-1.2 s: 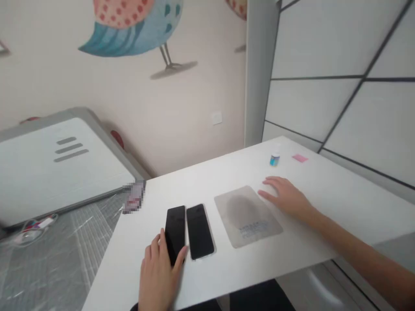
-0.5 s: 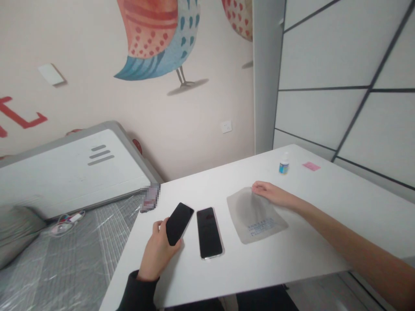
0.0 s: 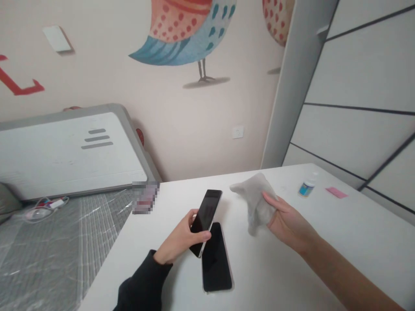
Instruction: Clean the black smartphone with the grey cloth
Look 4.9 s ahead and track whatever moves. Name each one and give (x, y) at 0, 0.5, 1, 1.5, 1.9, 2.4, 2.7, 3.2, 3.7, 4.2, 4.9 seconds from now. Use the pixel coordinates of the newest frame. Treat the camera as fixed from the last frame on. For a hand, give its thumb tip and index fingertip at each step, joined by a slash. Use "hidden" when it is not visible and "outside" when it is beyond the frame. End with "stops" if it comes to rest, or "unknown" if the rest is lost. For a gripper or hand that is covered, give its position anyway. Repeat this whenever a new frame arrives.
black smartphone with white back: (206, 220) (211, 239) (212, 243) (210, 244) (210, 238) (209, 232) (208, 230) (211, 229) (209, 217) (208, 207) (214, 238)
grey cloth: (255, 199) (213, 213) (216, 211) (216, 218) (213, 207) (211, 207) (207, 203) (211, 204) (211, 212) (209, 223) (215, 216)
left hand: (213, 232)/(209, 216) (212, 230)/(216, 210) (199, 211)/(223, 211) (196, 209)/(220, 208) (197, 203)/(215, 198) (192, 206)/(215, 198) (191, 207)/(214, 200) (194, 206)/(213, 202) unknown
right hand: (260, 190)/(247, 189) (210, 243)/(205, 214) (205, 270)/(206, 205) (200, 284)/(207, 212) (191, 260)/(206, 204) (192, 243)/(209, 199) (194, 239)/(206, 199) (202, 246)/(204, 206) (209, 234)/(203, 213) (204, 245)/(194, 228) (204, 258)/(205, 212)

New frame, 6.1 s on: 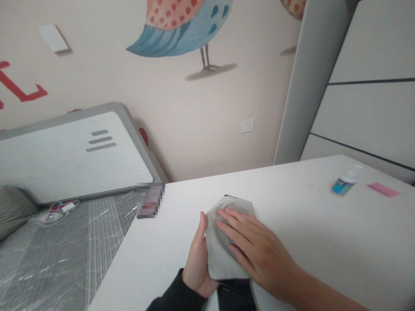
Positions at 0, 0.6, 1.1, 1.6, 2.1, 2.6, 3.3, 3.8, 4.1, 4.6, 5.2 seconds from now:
black smartphone with white back: (232, 246) (232, 252) (233, 257) (230, 258) (230, 227) (229, 217) (241, 246) (239, 254) (238, 253) (240, 251) (237, 220)
grey cloth: (227, 238) (233, 231) (245, 237) (240, 217) (227, 240) (224, 236) (236, 220) (234, 222) (230, 225) (230, 218) (232, 236)
left hand: (207, 210)/(238, 210) (212, 212)/(246, 219) (227, 219)/(248, 240) (236, 242)/(241, 215) (211, 212)/(238, 216) (206, 215)/(225, 215) (214, 216)/(242, 212) (218, 220)/(244, 212) (218, 222)/(240, 212) (222, 223)/(246, 214) (214, 218)/(234, 212)
right hand: (234, 239)/(216, 222) (223, 253)/(212, 226) (253, 239)/(244, 228) (254, 234)/(238, 227) (223, 273)/(209, 229) (221, 262)/(206, 225) (230, 231)/(229, 199) (231, 235)/(231, 202) (226, 238)/(227, 203) (232, 232)/(239, 200) (227, 255)/(214, 216)

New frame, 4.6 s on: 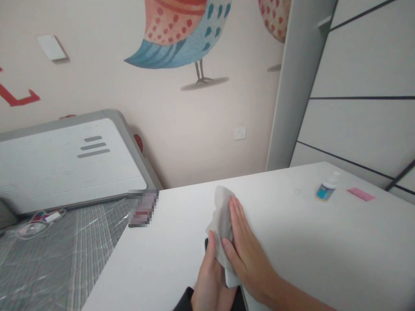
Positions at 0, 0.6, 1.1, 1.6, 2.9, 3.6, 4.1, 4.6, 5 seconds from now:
black smartphone with white back: (230, 257) (228, 226) (224, 227) (229, 231) hidden (223, 232) (226, 236) (234, 267) (231, 239)
grey cloth: (222, 225) (223, 242) (216, 255) (219, 252) (223, 240) (218, 258) (221, 261) (230, 243) (227, 253)
left hand: (214, 230)/(237, 220) (206, 225)/(226, 218) (200, 221)/(223, 225) (202, 224)/(224, 225) (207, 228)/(226, 219) (198, 224)/(219, 228) (199, 226)/(219, 224) (208, 225)/(235, 220) (207, 228)/(223, 223)
right hand: (224, 238)/(230, 206) (219, 263)/(206, 222) (211, 285)/(203, 232) (216, 274)/(204, 229) (218, 247)/(213, 215) (213, 283)/(204, 236) (215, 273)/(205, 232) (225, 246)/(219, 211) (215, 271)/(207, 229)

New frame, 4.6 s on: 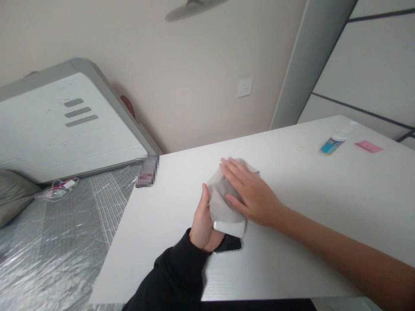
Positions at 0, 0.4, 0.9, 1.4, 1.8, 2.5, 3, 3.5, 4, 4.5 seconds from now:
black smartphone with white back: (230, 212) (228, 191) (229, 208) (229, 210) (230, 211) (236, 218) (237, 219) (238, 219) (236, 216) (232, 214)
grey cloth: (227, 194) (224, 202) (229, 196) (227, 193) (227, 194) (232, 198) (234, 197) (234, 196) (231, 192) (227, 192)
left hand: (206, 181)/(232, 176) (205, 184)/(221, 179) (218, 190)/(226, 186) (223, 203)/(228, 184) (221, 217)/(232, 182) (237, 195)/(235, 187) (239, 198)/(236, 192) (242, 199)/(237, 196) (238, 197)/(234, 188) (231, 192)/(229, 180)
right hand: (223, 197)/(216, 169) (214, 216)/(205, 184) (229, 187)/(220, 173) (228, 187)/(224, 167) (227, 185)/(225, 162) (231, 179)/(228, 169) (230, 183)/(232, 174) (232, 178)/(232, 174) (233, 180)/(228, 181) (233, 182)/(223, 171)

